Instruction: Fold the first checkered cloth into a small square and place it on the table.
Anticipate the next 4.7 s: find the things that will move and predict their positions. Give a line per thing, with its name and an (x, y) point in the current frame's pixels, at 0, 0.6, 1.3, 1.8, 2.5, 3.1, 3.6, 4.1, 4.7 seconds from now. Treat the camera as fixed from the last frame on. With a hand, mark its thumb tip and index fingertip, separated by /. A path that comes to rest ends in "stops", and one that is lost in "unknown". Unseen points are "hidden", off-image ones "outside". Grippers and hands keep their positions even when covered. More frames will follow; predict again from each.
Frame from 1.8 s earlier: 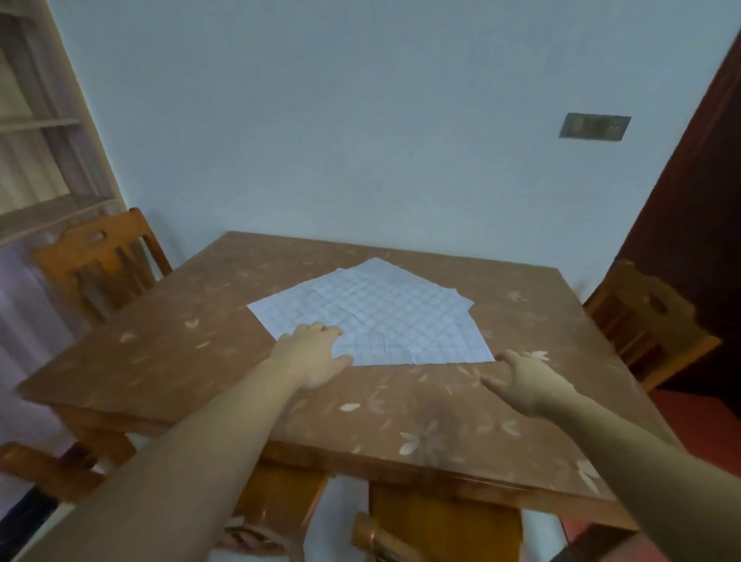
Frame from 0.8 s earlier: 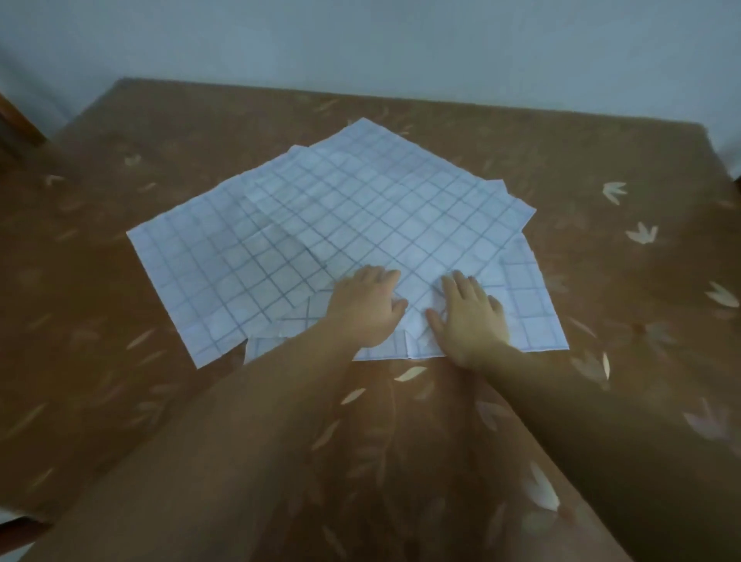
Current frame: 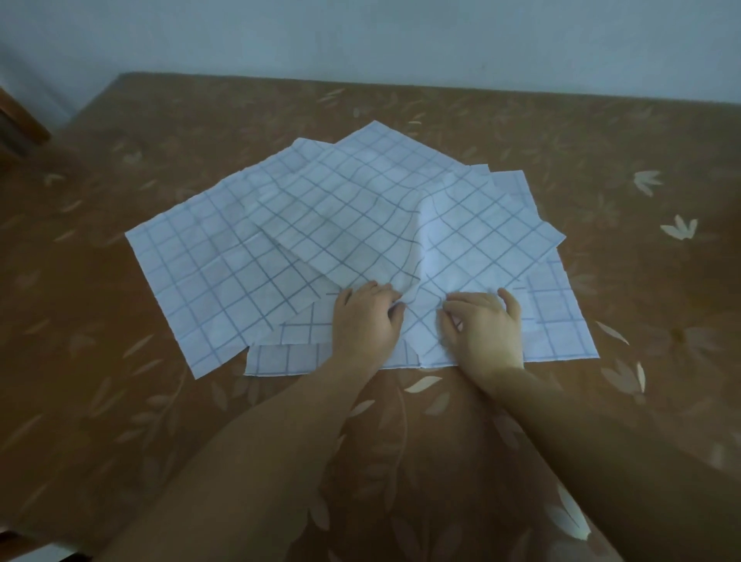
white checkered cloth: (405, 226) (427, 335) (415, 364) (413, 361) (415, 388) (361, 505) hidden hidden hidden
left hand: (397, 304)/(394, 304) (372, 391)/(370, 385) (393, 401)/(370, 327) (371, 363)/(362, 329) (340, 340)/(336, 335) unknown
right hand: (447, 313)/(449, 327) (388, 476)/(411, 503) (419, 388)/(434, 324) (431, 362)/(436, 334) (456, 347)/(478, 359) unknown

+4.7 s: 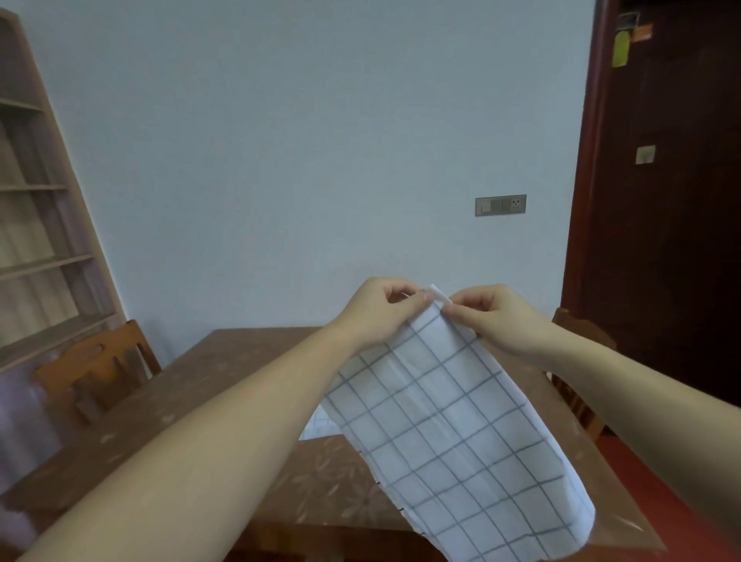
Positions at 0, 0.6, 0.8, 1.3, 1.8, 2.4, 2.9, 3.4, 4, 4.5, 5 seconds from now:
white checkered cloth: (454, 435) (442, 418) (424, 406) (394, 370) (422, 409) (417, 400) (458, 394) (487, 435) (463, 424) (456, 398) (444, 392)
left hand: (430, 295)/(433, 304) (445, 269)/(438, 283) (420, 258)/(415, 274) (392, 236)/(391, 252) (431, 272)/(428, 285) (422, 263)/(418, 278) (386, 351)/(429, 377) (416, 369)/(418, 374) (399, 347)/(403, 362) (387, 336)/(390, 342) (377, 333)/(383, 344)
right hand: (443, 304)/(444, 324) (449, 284)/(440, 304) (459, 343)/(469, 367) (484, 434)/(495, 441) (433, 322)/(445, 346) (439, 387)/(438, 404) (494, 358)/(480, 359) (519, 353)/(520, 376) (517, 343)/(513, 354) (533, 337)/(520, 346) (522, 344)/(520, 330)

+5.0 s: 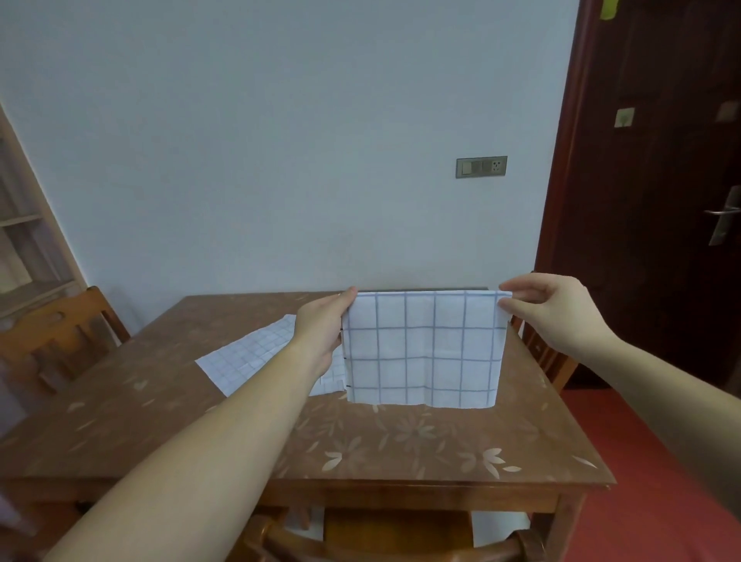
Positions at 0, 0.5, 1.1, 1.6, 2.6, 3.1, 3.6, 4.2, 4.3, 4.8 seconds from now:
white checkered cloth: (424, 348) (423, 350) (411, 352) (412, 372) (404, 367) (456, 373) (418, 362) (413, 331) (413, 323) (427, 343)
left hand: (356, 291)/(362, 301) (352, 290)/(354, 297) (408, 262)/(407, 269) (419, 264)/(410, 257) (360, 287)/(361, 298) (438, 312)/(425, 328) (406, 275)/(414, 283) (365, 251)/(377, 255) (360, 241)/(373, 245) (385, 287)/(391, 282)
right hand: (502, 299)/(501, 286) (501, 298)/(500, 302) (447, 310)/(446, 319) (420, 279)/(419, 294) (482, 313)/(484, 327) (421, 294)/(422, 302) (440, 302)/(445, 311) (485, 272)/(479, 276) (484, 261)/(476, 262) (463, 298)/(452, 308)

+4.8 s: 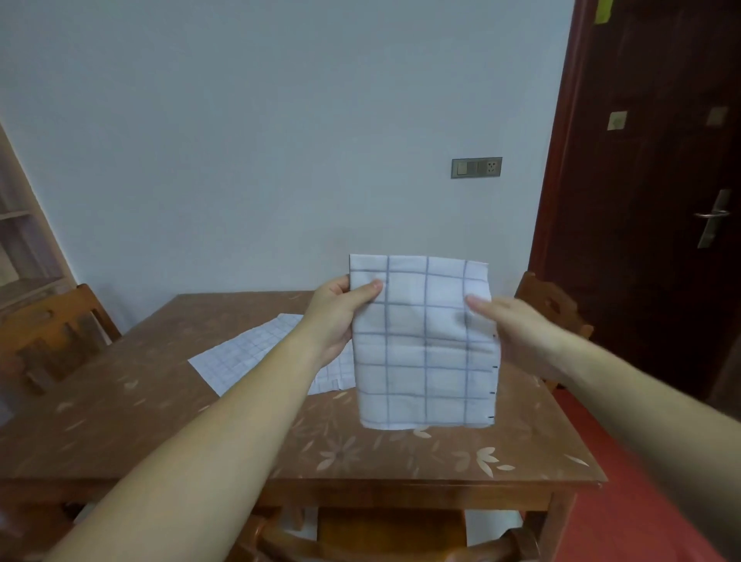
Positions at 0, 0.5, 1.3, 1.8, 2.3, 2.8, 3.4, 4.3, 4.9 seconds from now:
white checkered cloth: (424, 342) (424, 363) (418, 406) (409, 402) (408, 405) (399, 423) (380, 413) (378, 419) (383, 390)
left hand: (382, 285)/(388, 281) (381, 349)/(386, 347) (373, 400)/(379, 385) (361, 401)/(367, 390) (360, 407)/(368, 398) (351, 393)/(360, 392) (391, 381)/(398, 352) (365, 364)/(370, 373) (348, 343)/(354, 349)
right hand: (460, 297)/(449, 307) (446, 345)/(442, 334) (448, 401)/(440, 402) (443, 399)/(434, 398) (440, 403)/(432, 400) (445, 403)/(429, 408) (390, 385)/(383, 371) (402, 374)/(391, 381) (399, 376)/(404, 394)

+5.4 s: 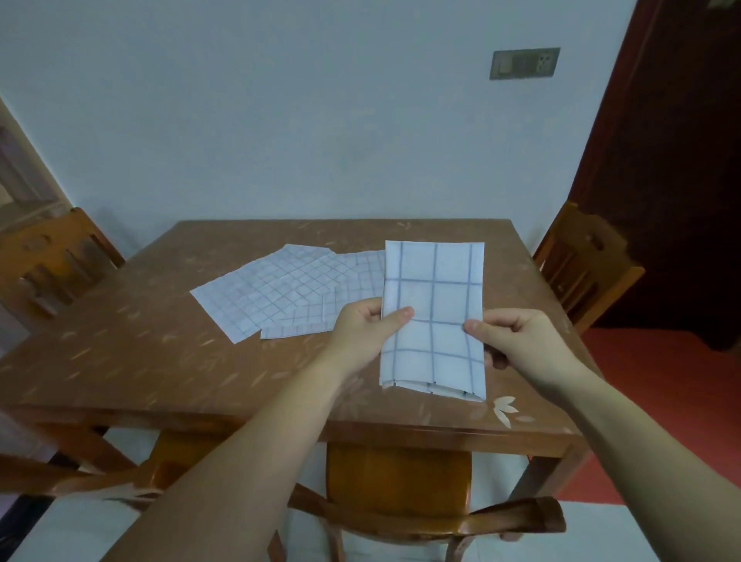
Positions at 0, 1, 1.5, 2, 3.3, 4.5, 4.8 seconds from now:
white checkered cloth: (433, 319) (438, 346) (441, 340) (451, 341) (455, 343) (476, 363) (477, 337)
left hand: (410, 310)/(415, 308) (418, 330)/(426, 330) (408, 335)/(422, 334) (412, 334)/(431, 337) (425, 324)/(430, 316) (446, 301)/(436, 339) (434, 284)/(425, 319)
right hand: (467, 322)/(457, 337) (466, 323)/(455, 351) (464, 354)/(468, 379) (479, 337)/(459, 336) (504, 333)/(501, 346) (495, 302)/(485, 317) (475, 372)/(494, 415)

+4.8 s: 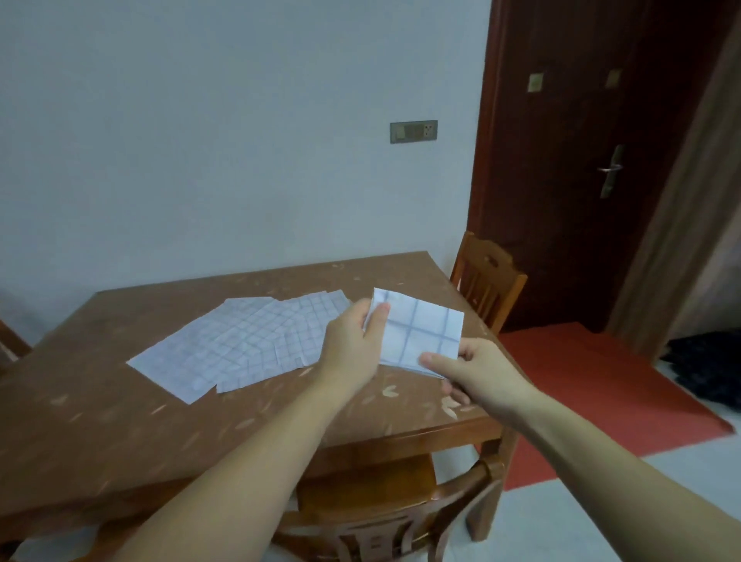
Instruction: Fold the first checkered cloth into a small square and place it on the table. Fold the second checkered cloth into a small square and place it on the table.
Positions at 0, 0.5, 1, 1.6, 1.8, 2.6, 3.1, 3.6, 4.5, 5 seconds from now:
white checkered cloth: (417, 331) (466, 308) (639, 299) (569, 269) (547, 259) (453, 266) (430, 295) (423, 299) (423, 290) (423, 290)
left hand: (382, 301)/(380, 328) (445, 284)/(442, 310) (646, 305)/(648, 315) (564, 268)/(567, 272) (545, 257)/(549, 263) (467, 266)/(469, 265) (444, 287)/(444, 288) (440, 290)/(439, 296) (446, 297)/(428, 299) (434, 313)/(418, 308)
right hand: (420, 356)/(436, 378) (508, 313)/(493, 337) (708, 305)/(704, 320) (610, 270)/(606, 274) (583, 258)/(584, 263) (479, 249)/(473, 251) (443, 274)/(442, 274) (435, 278)/(434, 280) (464, 267)/(453, 267) (464, 286)/(466, 285)

